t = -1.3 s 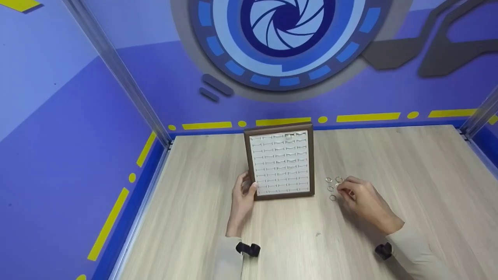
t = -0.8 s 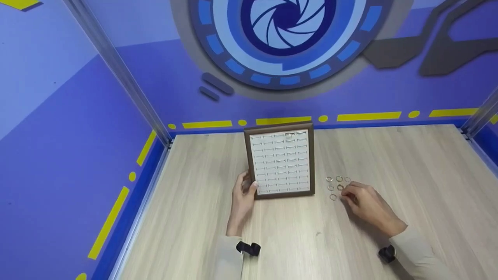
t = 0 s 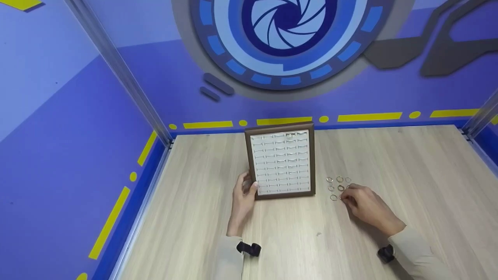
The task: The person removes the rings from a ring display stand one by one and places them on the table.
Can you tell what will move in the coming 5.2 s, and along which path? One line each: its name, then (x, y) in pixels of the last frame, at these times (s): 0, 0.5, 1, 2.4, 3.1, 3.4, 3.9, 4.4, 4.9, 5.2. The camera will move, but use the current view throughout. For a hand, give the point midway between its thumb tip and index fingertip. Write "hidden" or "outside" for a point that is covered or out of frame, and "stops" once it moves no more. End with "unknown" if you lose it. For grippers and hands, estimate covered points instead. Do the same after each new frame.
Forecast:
dark metal ring: (289, 136) (289, 136) (289, 136) (289, 136) (290, 135) (290, 136) (290, 135) (291, 135) (295, 141) (299, 148)
right hand: (345, 203) (342, 198) (331, 183) (300, 145) (292, 139) (292, 138) (293, 138) (294, 140) (297, 147) (302, 155)

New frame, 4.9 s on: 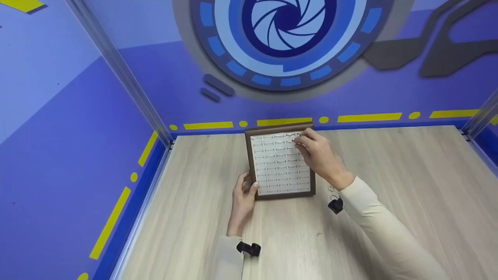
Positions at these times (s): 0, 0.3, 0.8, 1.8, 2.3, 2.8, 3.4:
dark metal ring: (295, 142) (299, 149) (309, 158) (339, 178) (349, 189) (350, 196) (350, 196)
right hand: (297, 147) (302, 155) (312, 163) (343, 186) (352, 195) (353, 201) (354, 202)

